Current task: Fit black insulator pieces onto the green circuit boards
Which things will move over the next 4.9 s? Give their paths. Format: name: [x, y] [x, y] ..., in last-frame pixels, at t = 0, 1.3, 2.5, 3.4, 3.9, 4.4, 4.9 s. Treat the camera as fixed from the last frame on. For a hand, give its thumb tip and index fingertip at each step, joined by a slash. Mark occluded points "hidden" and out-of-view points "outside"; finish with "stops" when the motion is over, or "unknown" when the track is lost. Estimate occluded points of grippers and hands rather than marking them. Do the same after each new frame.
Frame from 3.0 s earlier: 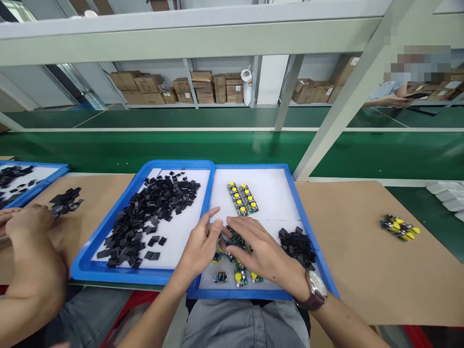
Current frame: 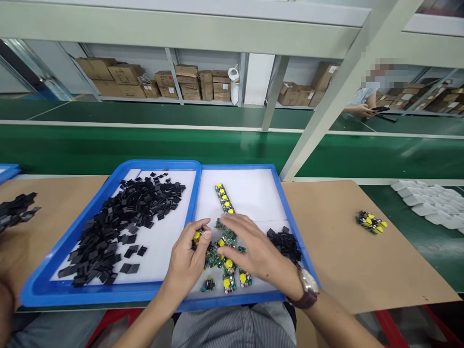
strip of green circuit boards: [225, 199] [214, 185] stops
small green circuit board: hidden hidden hidden [231, 259] [238, 267] [243, 271] [246, 279]
black insulator piece: hidden hidden hidden [257, 265] [256, 270] [253, 276] [252, 280]
left hand: [209, 232]/[212, 224] [224, 238]/[230, 226] [232, 218]/[230, 215] [234, 265]/[238, 248] [238, 281]/[237, 257] [241, 289]/[243, 262] [247, 295]/[250, 270]
right hand: [220, 251]/[219, 222] [212, 194]/[214, 190] [273, 225]/[273, 230] [263, 266]/[261, 262] [262, 275]/[261, 271] [257, 284]/[254, 281] [257, 285]/[252, 285]

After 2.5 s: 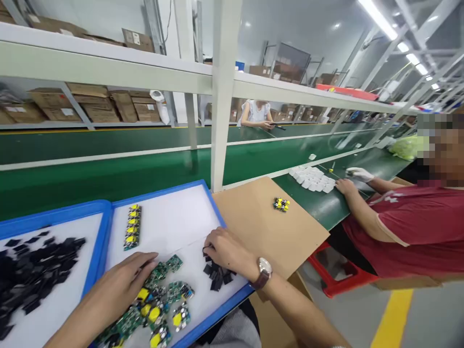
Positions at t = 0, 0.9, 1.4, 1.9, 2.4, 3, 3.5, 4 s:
small green circuit board: hidden [110, 343] [125, 339] [134, 338] outside outside outside outside
black insulator piece: hidden [179, 312] [176, 320] [171, 331] [174, 336] [179, 339] [185, 343] [190, 328]
left hand: [157, 264]/[160, 259] [153, 330]/[158, 302] outside/[154, 317] outside/[162, 319] outside/[174, 324] outside/[181, 319] outside/[181, 330] outside/[179, 319]
right hand: [208, 249]/[208, 256] [187, 309]/[183, 306] [185, 321]/[178, 319] [180, 336]/[168, 340] [183, 338]/[171, 344] [183, 336]/[178, 340] [188, 343]/[186, 341] [191, 331]/[191, 313]

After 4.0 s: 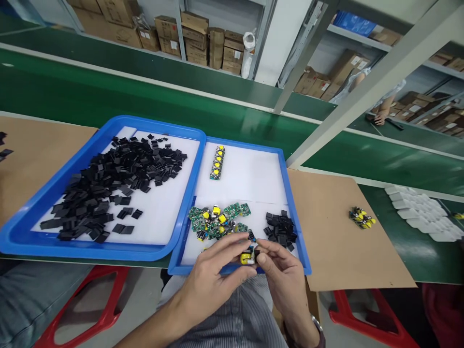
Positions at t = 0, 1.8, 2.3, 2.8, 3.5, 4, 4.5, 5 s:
small green circuit board: [249, 255] [369, 220] [378, 226] stops
small green circuit board: hidden hidden hidden hidden [249, 231] [249, 238] [253, 241] [254, 243]
black insulator piece: hidden hidden hidden hidden [272, 231] [266, 241] stops
right hand: [258, 257]/[258, 244] [372, 219]/[374, 217] [362, 217]/[353, 214] [267, 210]/[268, 219] [277, 227]/[273, 227] [270, 242]/[266, 236] [267, 249]/[263, 241] [267, 248]/[264, 244]

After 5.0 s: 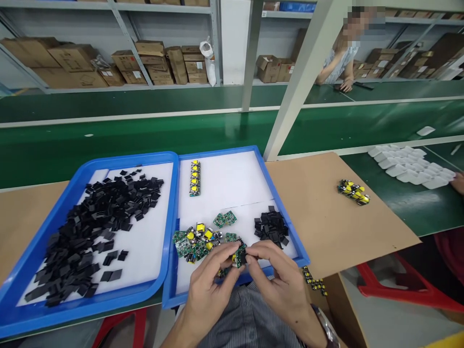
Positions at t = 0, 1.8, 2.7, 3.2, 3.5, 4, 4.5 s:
small green circuit board: [239, 255] [223, 290] [226, 286] [233, 279] [233, 280] [231, 286] [232, 300]
black insulator piece: [245, 252] [233, 276] [239, 275] [242, 274] [241, 275] [247, 274] [254, 282]
right hand: [253, 258]/[245, 255] [234, 279]/[231, 278] [242, 277]/[233, 279] [246, 272]/[239, 276] [246, 271]/[239, 278] [251, 272]/[248, 270] [255, 279]/[253, 281]

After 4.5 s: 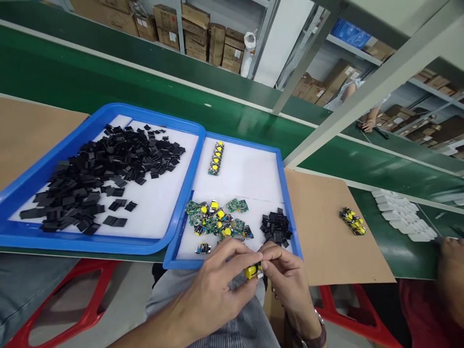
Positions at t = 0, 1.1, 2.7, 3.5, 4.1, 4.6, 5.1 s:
small green circuit board: [253, 271] [253, 261] [364, 221] hidden hidden hidden hidden
small green circuit board: hidden hidden hidden [240, 216] [243, 237] [244, 233] [248, 243]
black insulator piece: hidden hidden hidden [279, 213] [256, 237] [266, 240] [261, 244]
left hand: [251, 274]/[268, 259] [244, 266]/[259, 249] [221, 219]/[229, 212] [241, 217]/[249, 208] [253, 235]/[251, 244] [242, 240]/[246, 213] [247, 253]/[258, 230]
right hand: [261, 263]/[260, 264] [255, 272]/[257, 253] [320, 228]/[316, 227] [280, 215]/[275, 208] [253, 245]/[256, 236] [268, 244]/[270, 239] [263, 248]/[265, 242]

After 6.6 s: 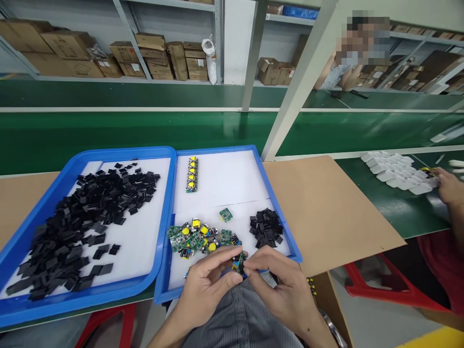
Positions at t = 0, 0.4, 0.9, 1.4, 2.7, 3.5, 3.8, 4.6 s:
small green circuit board: [239, 263] [240, 257] [239, 266] [233, 270] [341, 195] stops
black insulator piece: [244, 265] [245, 255] [247, 257] [237, 265] hidden hidden hidden hidden
small green circuit board: [226, 215] [226, 215] [226, 215] [226, 215] [226, 215] [238, 231] [235, 244] [238, 252]
black insulator piece: hidden hidden hidden hidden hidden [262, 225] [255, 239] [255, 254]
right hand: [250, 271]/[243, 270] [249, 259]/[246, 256] [250, 274]/[247, 260] [244, 275]/[236, 269] [258, 216]/[253, 220] [260, 231]/[261, 216] [257, 241]/[255, 239] [257, 251]/[258, 251]

